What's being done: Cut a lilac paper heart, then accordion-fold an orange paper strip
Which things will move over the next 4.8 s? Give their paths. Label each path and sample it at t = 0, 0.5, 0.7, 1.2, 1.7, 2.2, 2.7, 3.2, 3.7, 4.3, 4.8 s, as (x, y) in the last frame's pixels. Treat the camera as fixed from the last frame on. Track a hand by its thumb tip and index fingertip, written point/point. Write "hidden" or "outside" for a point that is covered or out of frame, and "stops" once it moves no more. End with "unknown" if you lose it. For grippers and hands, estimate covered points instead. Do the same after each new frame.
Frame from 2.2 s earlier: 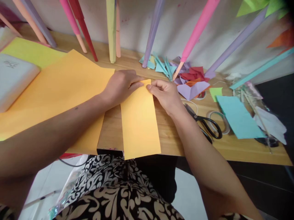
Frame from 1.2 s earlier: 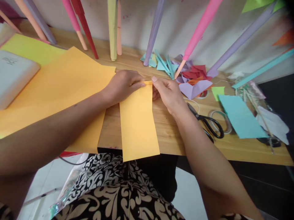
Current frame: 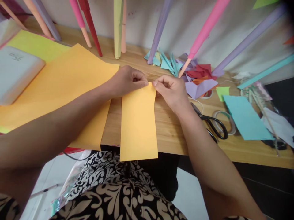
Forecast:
orange paper strip: (139, 122) (138, 113) (138, 118) (135, 115) (136, 108) (138, 110) (147, 107) (164, 62) (145, 98) (146, 96) (146, 95)
left hand: (146, 83)/(142, 87) (139, 75)/(133, 79) (142, 79)/(137, 82) (143, 77)/(138, 80) (137, 72)/(132, 76) (138, 74)/(136, 76) (136, 74)/(135, 74) unknown
right hand: (152, 82)/(155, 89) (158, 79)/(157, 84) (154, 82)/(152, 86) (155, 83)/(155, 87) (166, 72)/(162, 78) (158, 83)/(156, 84) (162, 77)/(159, 79) (203, 82)/(195, 80) (159, 123)/(159, 126) (158, 122)/(162, 127) (159, 122)/(162, 127)

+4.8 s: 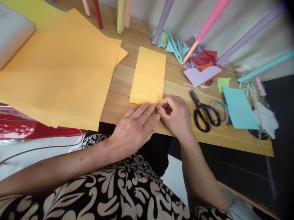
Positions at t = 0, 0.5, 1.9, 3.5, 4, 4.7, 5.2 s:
orange paper strip: (149, 75) (149, 76) (150, 79) (144, 99) (147, 98) (147, 99) (148, 103)
left hand: (154, 127)/(159, 115) (145, 126)/(147, 112) (139, 126)/(140, 117) (143, 60)/(142, 62) (140, 59)/(143, 61) (140, 59)/(141, 64) (146, 65)/(143, 68)
right hand: (159, 105)/(162, 110) (159, 105)/(161, 110) (150, 123)/(151, 108) (159, 68)/(158, 72) (160, 68)/(157, 69) (165, 73)/(158, 71) (157, 71)/(154, 71)

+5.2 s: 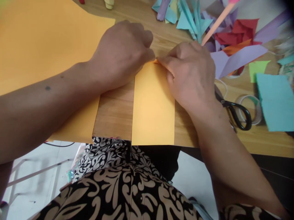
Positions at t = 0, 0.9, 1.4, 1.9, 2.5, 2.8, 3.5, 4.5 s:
orange paper strip: (153, 105) (153, 103) (153, 102) (151, 104) (148, 109) (145, 111) (147, 106) (135, 110)
left hand: (148, 54)/(144, 60) (124, 67)/(116, 73) (121, 64)/(119, 70) unknown
right hand: (164, 62)/(159, 61) (174, 76)/(171, 70) (168, 63)/(165, 59) (165, 65)/(162, 62) (162, 66)/(158, 71) (161, 68)/(158, 73) (172, 65)/(168, 68) (158, 69)/(158, 70)

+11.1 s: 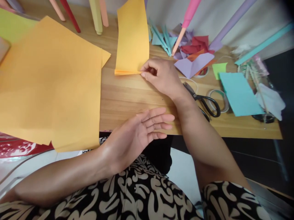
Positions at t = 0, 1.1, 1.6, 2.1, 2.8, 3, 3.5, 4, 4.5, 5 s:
orange paper strip: (133, 39) (133, 39) (132, 37) (132, 38) (132, 39) (132, 41) (139, 45) (137, 45) (137, 43) (140, 41)
large orange paper sheet: (53, 86) (53, 86) (53, 86) (53, 86) (46, 81) (40, 78) (46, 74) stops
right hand: (141, 74)/(140, 75) (142, 75)/(142, 74) (144, 75)/(142, 75) (143, 76)/(143, 76) (144, 76)/(143, 76) (144, 76)/(144, 77) (146, 81)/(146, 81) (142, 84)/(144, 84) (142, 83)/(145, 84) (140, 78)/(143, 81)

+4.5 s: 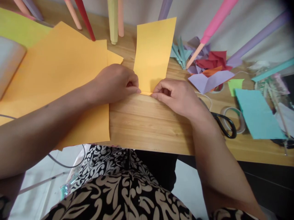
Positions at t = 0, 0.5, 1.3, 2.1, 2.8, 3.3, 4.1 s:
orange paper strip: (153, 56) (156, 54) (156, 57) (159, 56) (160, 53) (157, 57) (154, 57)
left hand: (137, 87)/(133, 91) (137, 85)/(131, 87) (136, 82)/(128, 85) (145, 78)/(142, 80) (141, 96)/(138, 97) (141, 98)/(138, 99) (127, 95)/(133, 93)
right hand: (153, 96)/(156, 97) (152, 91)/(155, 94) (151, 91)/(154, 92) (151, 91)/(154, 92) (151, 89)/(152, 90) (158, 98)/(150, 97) (162, 101)/(154, 92)

